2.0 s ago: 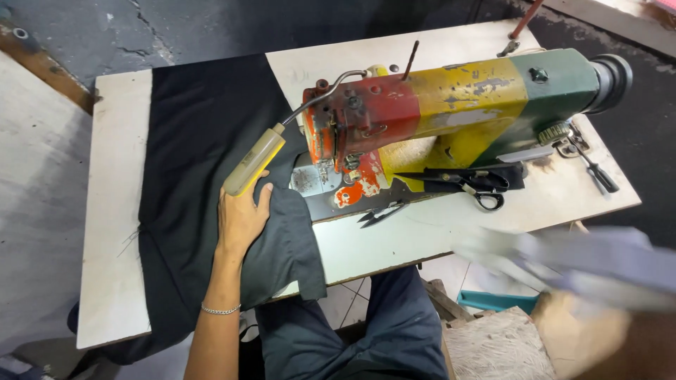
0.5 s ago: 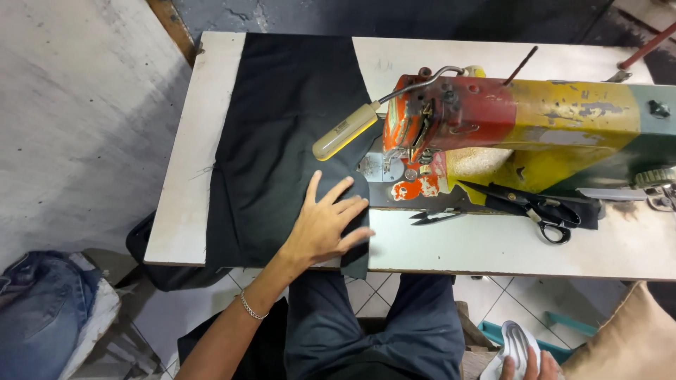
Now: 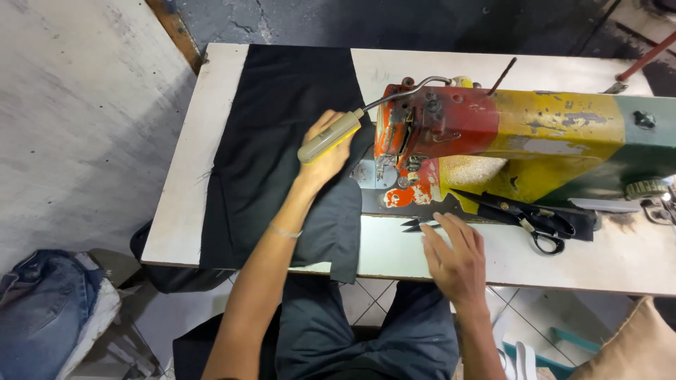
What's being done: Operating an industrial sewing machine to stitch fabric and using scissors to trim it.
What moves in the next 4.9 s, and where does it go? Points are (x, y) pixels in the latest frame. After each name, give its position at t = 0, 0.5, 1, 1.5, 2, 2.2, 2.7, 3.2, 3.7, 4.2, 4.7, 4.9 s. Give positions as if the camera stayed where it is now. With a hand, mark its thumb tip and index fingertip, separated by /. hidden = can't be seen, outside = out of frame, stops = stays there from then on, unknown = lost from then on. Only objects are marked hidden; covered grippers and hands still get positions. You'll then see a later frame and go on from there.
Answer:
black fabric panel: (283, 160) (287, 159) (287, 158) (303, 162) (309, 158) (308, 154) (307, 155) (311, 158) (324, 155) (326, 155) (324, 160) (320, 161)
small black thread snips: (425, 224) (463, 203) stops
left hand: (357, 131)/(350, 130) (359, 257)/(356, 184) (374, 282)/(359, 209) (365, 230)/(364, 192) (363, 228)/(366, 201) (353, 219)/(363, 196) (367, 182)/(373, 162) (377, 201)/(376, 162) (373, 173)/(376, 154) stops
right hand: (430, 234)/(427, 226) (353, 220)/(349, 205) (396, 249)/(393, 248) (373, 232)/(376, 206) (375, 243)/(367, 223) (375, 266)/(355, 253) (375, 271)/(354, 261) (377, 208)/(381, 200) (369, 203)/(391, 210) (384, 196)/(405, 206) (394, 194)/(415, 201) (398, 191)/(425, 205)

